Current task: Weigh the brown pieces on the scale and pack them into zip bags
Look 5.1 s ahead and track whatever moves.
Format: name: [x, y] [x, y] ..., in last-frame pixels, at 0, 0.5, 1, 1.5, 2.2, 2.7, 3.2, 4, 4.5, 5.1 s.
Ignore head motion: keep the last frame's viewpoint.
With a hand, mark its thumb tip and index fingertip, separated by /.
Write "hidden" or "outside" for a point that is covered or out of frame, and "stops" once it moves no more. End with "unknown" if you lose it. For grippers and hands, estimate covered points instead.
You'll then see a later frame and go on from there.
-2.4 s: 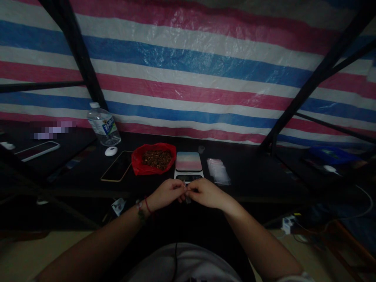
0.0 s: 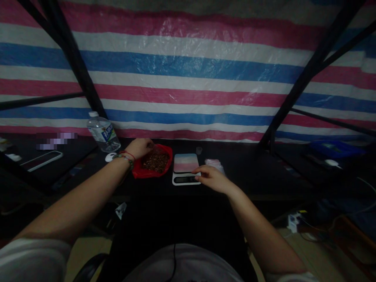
small clear zip bag: [160, 159] [150, 152] [150, 152] [148, 152] [188, 164] [214, 166] hidden hidden hidden hidden
stack of clear zip bags: [214, 165] [214, 165] [214, 165] [214, 165] [214, 165] [214, 165] [221, 170] [238, 164] [238, 169] [235, 175]
right hand: [196, 178]/[192, 174] [197, 179]/[193, 175] [196, 184]/[191, 179] [196, 185]/[192, 180] [195, 171]/[196, 174] [221, 164]/[219, 161] [218, 167]/[218, 159] [236, 166]/[237, 158] [232, 175]/[245, 160] [231, 178]/[231, 166]

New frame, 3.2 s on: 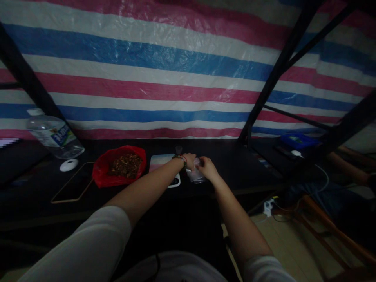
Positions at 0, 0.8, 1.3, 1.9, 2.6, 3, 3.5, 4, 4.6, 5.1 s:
stack of clear zip bags: [196, 172] [208, 163] [210, 169] [208, 174] [208, 171] [206, 172] [210, 175] [212, 175] [206, 178] [161, 184]
left hand: [196, 170]/[197, 160] [203, 163]/[202, 156] [206, 175]/[200, 158] [202, 176]/[199, 157] [202, 177]/[203, 159] [204, 177]/[204, 158] [203, 173]/[205, 168] [205, 176]/[206, 172] [203, 181]/[200, 178] [152, 182]/[157, 182]
right hand: [198, 167]/[198, 159] [214, 164]/[216, 156] [210, 174]/[223, 158] [209, 178]/[210, 165] [208, 179]/[209, 165] [211, 176]/[207, 173] [212, 176]/[209, 172] [212, 179]/[210, 171] [210, 178]/[206, 178] [169, 190]/[164, 175]

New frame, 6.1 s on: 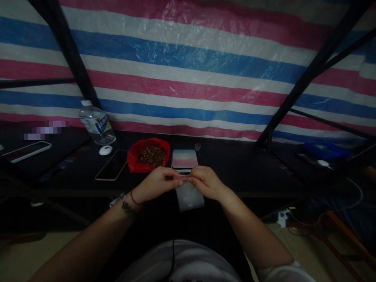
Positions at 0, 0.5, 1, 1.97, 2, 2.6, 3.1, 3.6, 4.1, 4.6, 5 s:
stack of clear zip bags: [190, 194] [189, 194] [186, 193] [190, 204] [190, 204] [189, 205] [186, 202] [186, 199] [183, 210] [182, 213] [183, 201]
left hand: [184, 183]/[180, 187] [184, 179]/[186, 182] [182, 176]/[182, 180] [188, 187]/[178, 196] [188, 187]/[178, 195] [186, 185]/[174, 197] [181, 182]/[172, 195] [179, 180]/[172, 195] [186, 189]/[172, 200] [182, 189]/[171, 199] [182, 183]/[171, 195]
right hand: [188, 179]/[194, 186] [188, 177]/[198, 182] [188, 174]/[198, 182] [186, 187]/[197, 192] [186, 186]/[198, 191] [187, 181]/[197, 189] [188, 180]/[196, 189] [190, 179]/[195, 188] [182, 187]/[192, 195] [182, 188]/[190, 196] [185, 180]/[195, 189]

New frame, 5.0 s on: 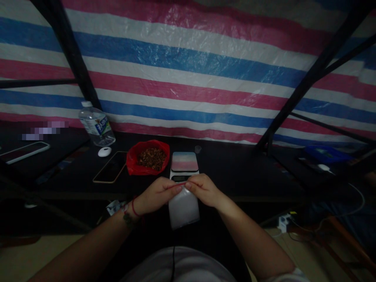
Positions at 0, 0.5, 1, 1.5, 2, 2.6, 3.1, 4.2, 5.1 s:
stack of clear zip bags: [183, 206] [182, 198] [217, 157] [223, 168] stops
small clear plastic cup: [198, 150] [198, 150] [198, 150] [198, 150] [198, 150] [198, 150] [198, 150] [202, 151] [191, 166]
left hand: [183, 187]/[170, 200] [182, 183]/[173, 195] [179, 179]/[180, 180] [163, 171]/[162, 169] [154, 170]/[157, 169] [159, 163]/[157, 161] [167, 156]/[159, 152] [167, 148]/[161, 149] [156, 140]/[156, 147]
right hand: [185, 184]/[195, 193] [185, 179]/[186, 188] [220, 154]/[217, 154] [227, 165]/[232, 165] [202, 169]/[205, 177] [208, 166]/[211, 173] [205, 161]/[205, 168] [200, 152]/[201, 149] [187, 172]/[186, 162]

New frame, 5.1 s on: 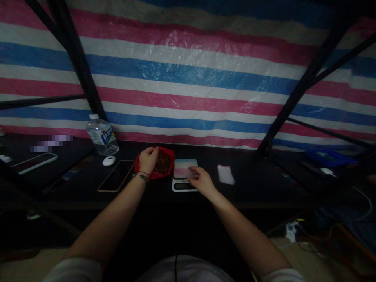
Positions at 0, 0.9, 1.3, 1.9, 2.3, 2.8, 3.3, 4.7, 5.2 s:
small clear plastic cup: [193, 173] [176, 185] [175, 185] [175, 185] [176, 185] [176, 185] [177, 185] [189, 170] [199, 166]
handful of brown pieces: hidden [168, 178] [167, 179] [170, 179] [172, 178] [174, 182] [175, 181] [189, 169] [199, 165]
left hand: [159, 148]/[158, 155] [166, 166]/[167, 173] [166, 167]/[167, 174] [169, 168]/[169, 174] [170, 168]/[171, 172] [172, 168]/[177, 172] [166, 172]/[179, 169] [162, 165]/[164, 164] [170, 185]/[170, 187]
right hand: [189, 179]/[188, 169] [171, 193]/[176, 184] [171, 192]/[177, 185] [171, 191]/[178, 186] [171, 190]/[178, 184] [171, 192]/[176, 182] [172, 192]/[176, 182] [187, 176]/[189, 167] [194, 171]/[198, 163]

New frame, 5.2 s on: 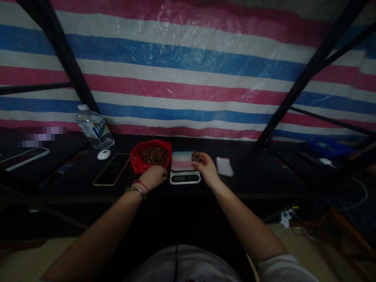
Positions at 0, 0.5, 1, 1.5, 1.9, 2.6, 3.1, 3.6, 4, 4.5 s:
small clear plastic cup: [197, 159] [190, 165] [197, 161] [198, 161] [195, 161] [197, 162] [197, 162] [196, 161] [196, 161] [192, 162]
handful of brown pieces: [197, 157] [190, 163] [197, 159] [198, 159] [195, 160] [197, 161] [197, 160] [196, 160] [196, 160] [192, 161]
left hand: [167, 178]/[168, 180] [188, 163]/[191, 162] [158, 161]/[157, 155] [157, 158]/[160, 156] [159, 153]/[160, 152] [195, 159]/[198, 159] [194, 157]/[202, 156] [192, 156]/[200, 154] [190, 153]/[193, 150] [157, 161]/[157, 157]
right hand: [192, 163]/[196, 156] [185, 169]/[187, 160] [195, 164]/[197, 156] [196, 164]/[198, 156] [194, 165]/[196, 157] [192, 165]/[195, 158] [193, 165]/[195, 157] [194, 164]/[195, 157] [194, 164]/[196, 157] [191, 166]/[193, 159]

